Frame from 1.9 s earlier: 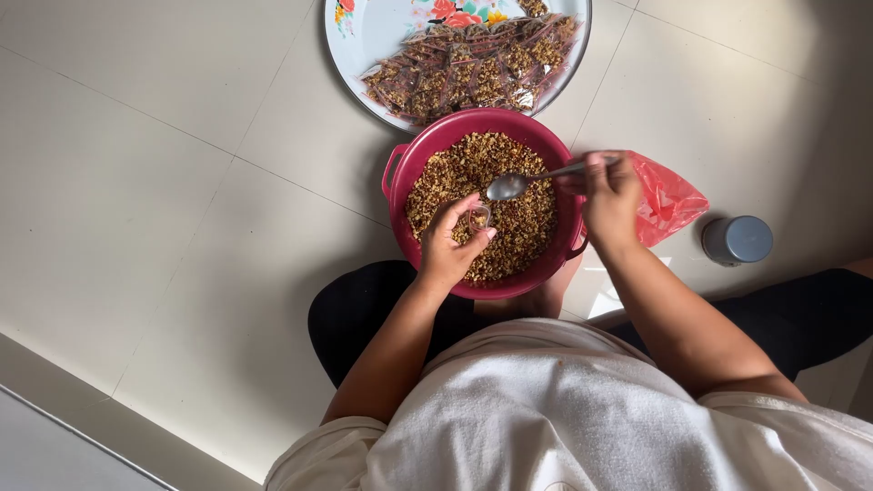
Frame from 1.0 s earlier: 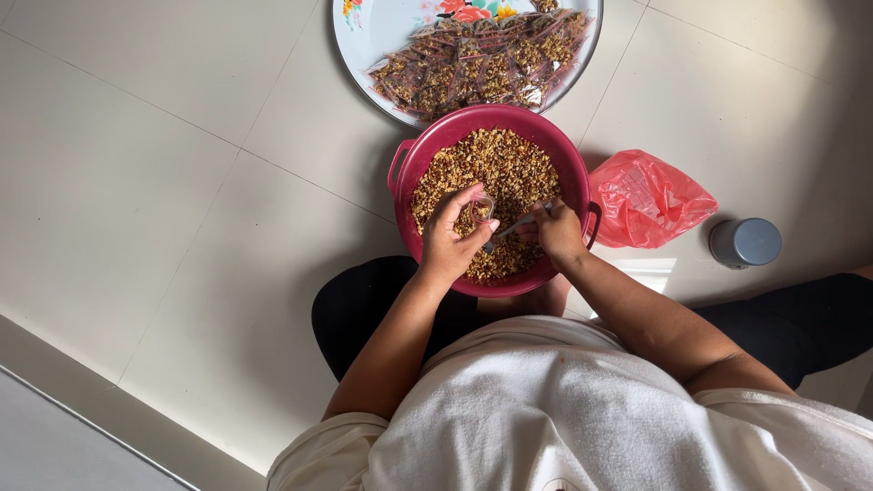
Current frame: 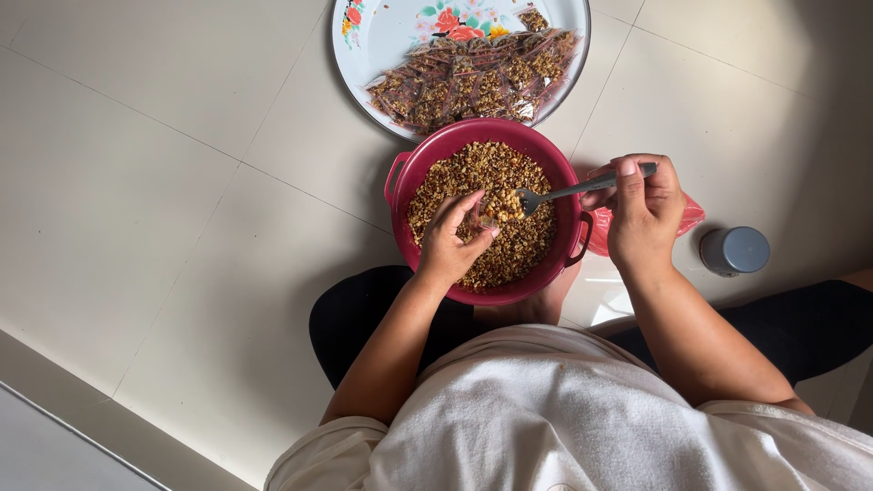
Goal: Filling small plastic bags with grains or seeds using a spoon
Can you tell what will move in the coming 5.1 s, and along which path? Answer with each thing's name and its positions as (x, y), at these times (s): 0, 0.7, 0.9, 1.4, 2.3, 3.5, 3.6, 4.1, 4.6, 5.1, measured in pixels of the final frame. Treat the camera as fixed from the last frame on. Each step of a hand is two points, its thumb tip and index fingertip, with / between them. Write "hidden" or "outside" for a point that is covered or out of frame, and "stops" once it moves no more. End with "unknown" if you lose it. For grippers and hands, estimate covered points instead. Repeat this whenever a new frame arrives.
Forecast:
metal spoon: (570, 191) (569, 194) (568, 195) (571, 194) (498, 209) stops
small clear zip bag: (482, 218) (484, 218) (485, 218) (487, 218) (490, 227) (503, 226) (503, 226) (502, 227) (506, 230) (508, 222)
left hand: (493, 231)/(482, 190) (498, 232)/(486, 190) (498, 232)/(487, 191) (499, 233)/(487, 192) (503, 237)/(491, 204) (505, 238)/(498, 222) (504, 238)/(497, 221) (508, 240)/(503, 225) (501, 228)/(501, 226) (503, 230)/(504, 217)
right hand: (633, 164)/(622, 165) (624, 170)/(613, 169) (621, 174)/(611, 170) (619, 193)/(613, 182) (513, 230)/(516, 217) (518, 230)/(522, 225) (518, 227)/(523, 226) (515, 228)/(520, 228) (514, 231)/(519, 232) (518, 222)/(519, 224)

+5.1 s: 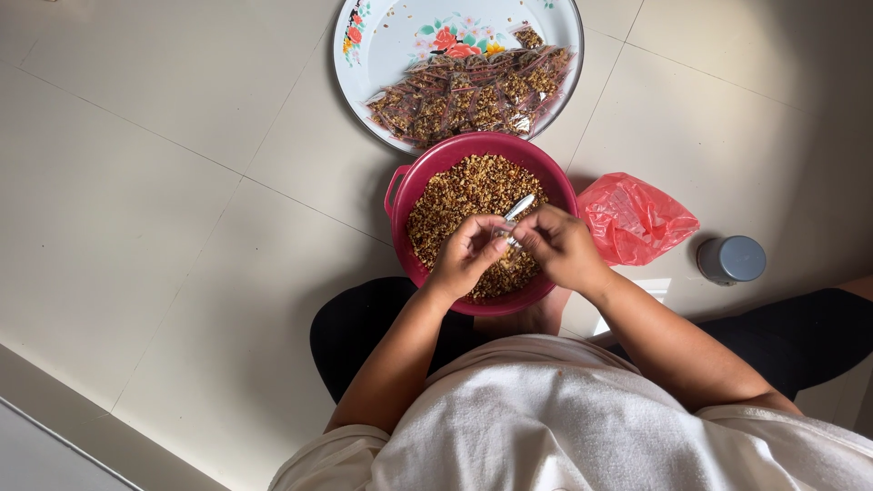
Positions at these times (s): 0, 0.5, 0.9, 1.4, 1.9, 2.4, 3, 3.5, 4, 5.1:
small clear zip bag: (509, 235) (513, 209) (509, 141) (472, 99) hidden hidden hidden hidden hidden hidden
small clear zip bag: hidden hidden hidden hidden hidden hidden (562, 208) (521, 198) (508, 195) (506, 196)
left hand: (504, 243)/(505, 230) (504, 219)/(505, 222) (492, 214)/(489, 198) (494, 215)/(494, 201) (490, 202)/(491, 189) (488, 199)/(487, 189) (521, 213)/(531, 199) (496, 199)/(497, 198) (519, 217)/(511, 164) (519, 218)/(515, 165)
right hand: (519, 235)/(520, 237) (512, 215)/(515, 210) (518, 133)/(526, 136) (474, 100)/(477, 89) (640, 229)/(634, 223) (627, 216)/(632, 210) (589, 203)/(591, 191) (543, 203)/(548, 180) (519, 208)/(530, 182) (515, 205)/(526, 179)

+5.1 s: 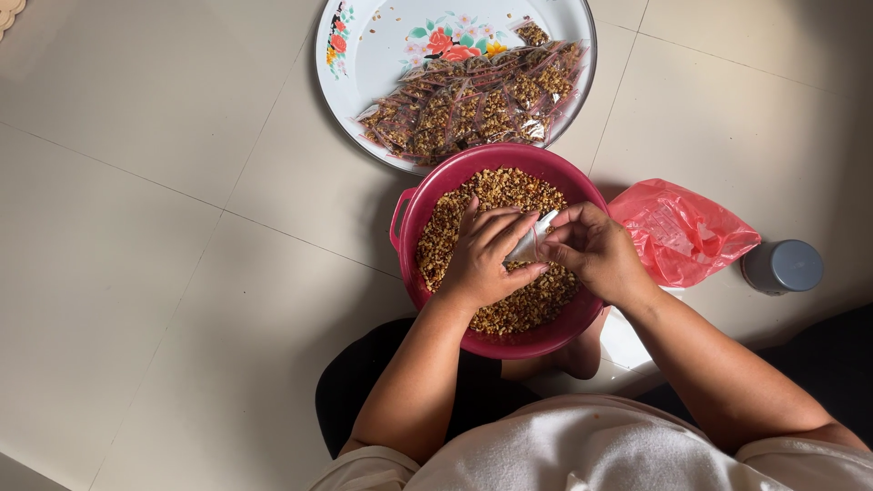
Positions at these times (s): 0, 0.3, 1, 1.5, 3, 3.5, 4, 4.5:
metal spoon: (525, 241) (525, 241) (525, 241) (525, 241) (510, 212) (527, 207) (528, 238) (578, 219)
small clear zip bag: (531, 243) (536, 243) (542, 251) (537, 256) (488, 218) (490, 221) stops
left hand: (546, 266)/(540, 211) (539, 263)/(543, 223) (548, 270)/(553, 231) (542, 267)/(547, 237) (510, 232)/(495, 196) (511, 238)/(497, 200) stops
right hand: (541, 252)/(551, 223) (550, 247)/(547, 230) (545, 260)/(546, 228) (537, 263)/(554, 191) (547, 186)/(541, 187) (568, 183)/(563, 183) (556, 207)/(554, 215) (630, 177)/(624, 181)

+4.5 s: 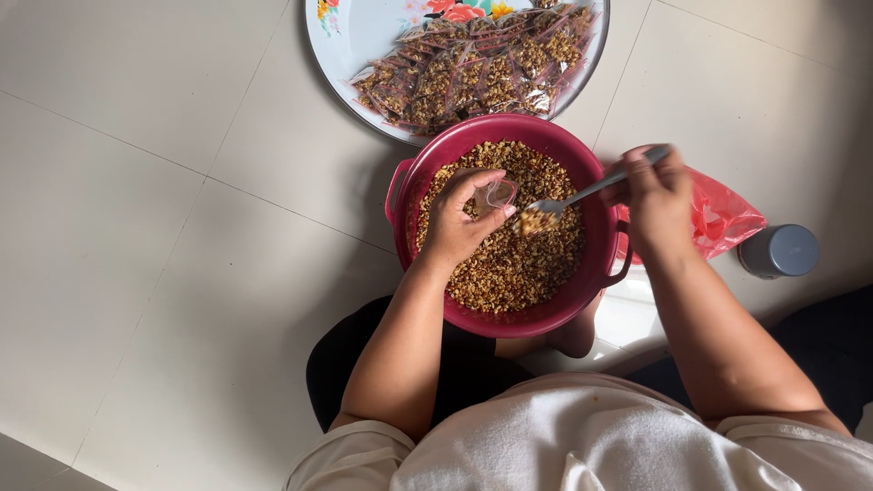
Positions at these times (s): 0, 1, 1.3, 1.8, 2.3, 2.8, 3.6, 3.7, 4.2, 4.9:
metal spoon: (589, 191) (619, 180) (618, 182) (555, 208) (551, 208) (599, 164) (558, 218) (576, 209) (634, 177) (625, 181)
small clear zip bag: (496, 195) (505, 209) (507, 208) (511, 212) (514, 210) (499, 192) (504, 192) (505, 194) (516, 207) (522, 207)
left hand: (511, 209)/(503, 174) (520, 224)/(516, 186) (521, 224)/(516, 187) (531, 227)/(526, 188) (537, 225)/(527, 180) (520, 207)/(502, 163) (519, 207)/(510, 167) (521, 211)/(512, 169) (527, 223)/(522, 181) (527, 223)/(522, 182)
right hand: (639, 152)/(632, 156) (683, 147)/(685, 151) (681, 150)/(684, 152) (567, 207)/(581, 193) (560, 207)/(568, 199) (656, 144)/(661, 143) (594, 179)/(591, 185) (619, 168)/(614, 171) (708, 142)/(712, 144) (679, 152)/(694, 152)

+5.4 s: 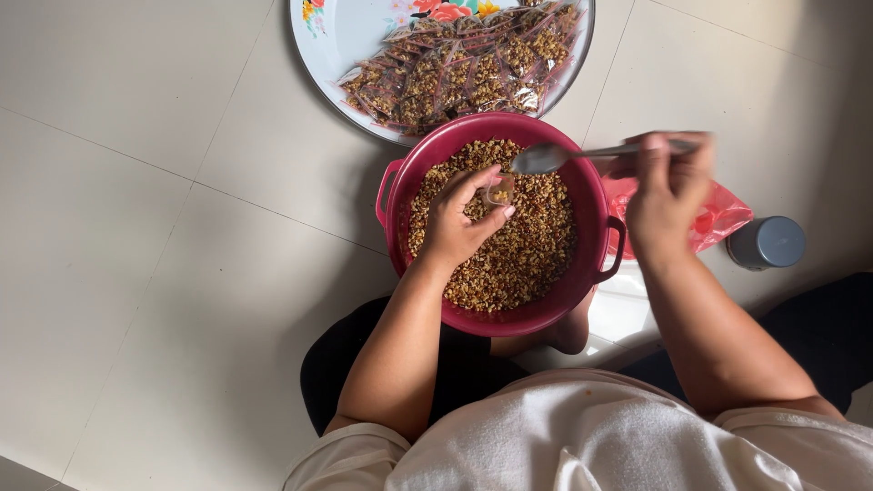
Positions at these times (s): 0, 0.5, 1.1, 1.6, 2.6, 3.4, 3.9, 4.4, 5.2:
metal spoon: (600, 153) (519, 218) (561, 216) (619, 171) (608, 177) (589, 181) (616, 161) (621, 163) (519, 215)
small clear zip bag: (498, 192) (497, 190) (494, 190) (502, 203) (504, 206) (502, 203) (501, 197) (502, 208) (501, 211)
left hand: (507, 209)/(497, 168) (510, 207)/(500, 165) (505, 205)/(496, 166) (512, 216)/(509, 175) (516, 220)/(511, 181) (516, 220)/(508, 187) (511, 215)/(506, 176) (512, 224)/(508, 182) (519, 226)/(512, 180)
right hand: (655, 139)/(664, 141) (551, 195)/(549, 201) (602, 173)/(598, 176) (685, 140)/(690, 144) (656, 150)/(668, 156) (631, 164)/(639, 150) (675, 156)/(686, 155) (674, 164)/(683, 176) (519, 220)/(523, 213)

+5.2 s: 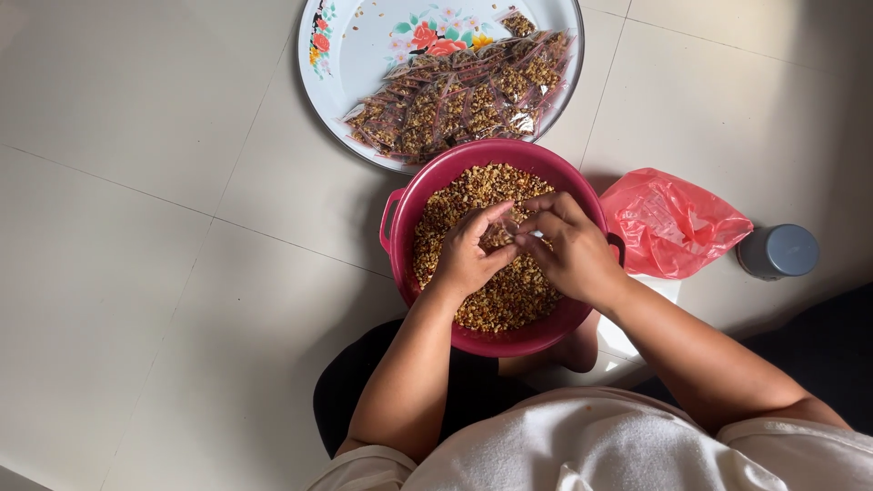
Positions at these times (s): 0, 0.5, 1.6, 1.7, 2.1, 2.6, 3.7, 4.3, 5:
small clear zip bag: (502, 232) (515, 237) (519, 237) (520, 237) (517, 241) (521, 225) (521, 98) hidden hidden
left hand: (521, 245)/(512, 201) (529, 251)/(528, 235) (518, 236)/(520, 228) (516, 235)/(518, 230) (513, 238)/(511, 241) (515, 243)/(513, 240) (523, 272)/(521, 247) (518, 276)/(517, 249) (508, 254)/(509, 236)
right hand: (519, 241)/(523, 233) (537, 236)/(537, 235) (533, 237)/(536, 237) (532, 238)/(535, 238) (526, 243)/(529, 243) (534, 221)/(533, 212) (525, 80)/(534, 74) (624, 189)/(630, 186) (636, 252)/(645, 252)

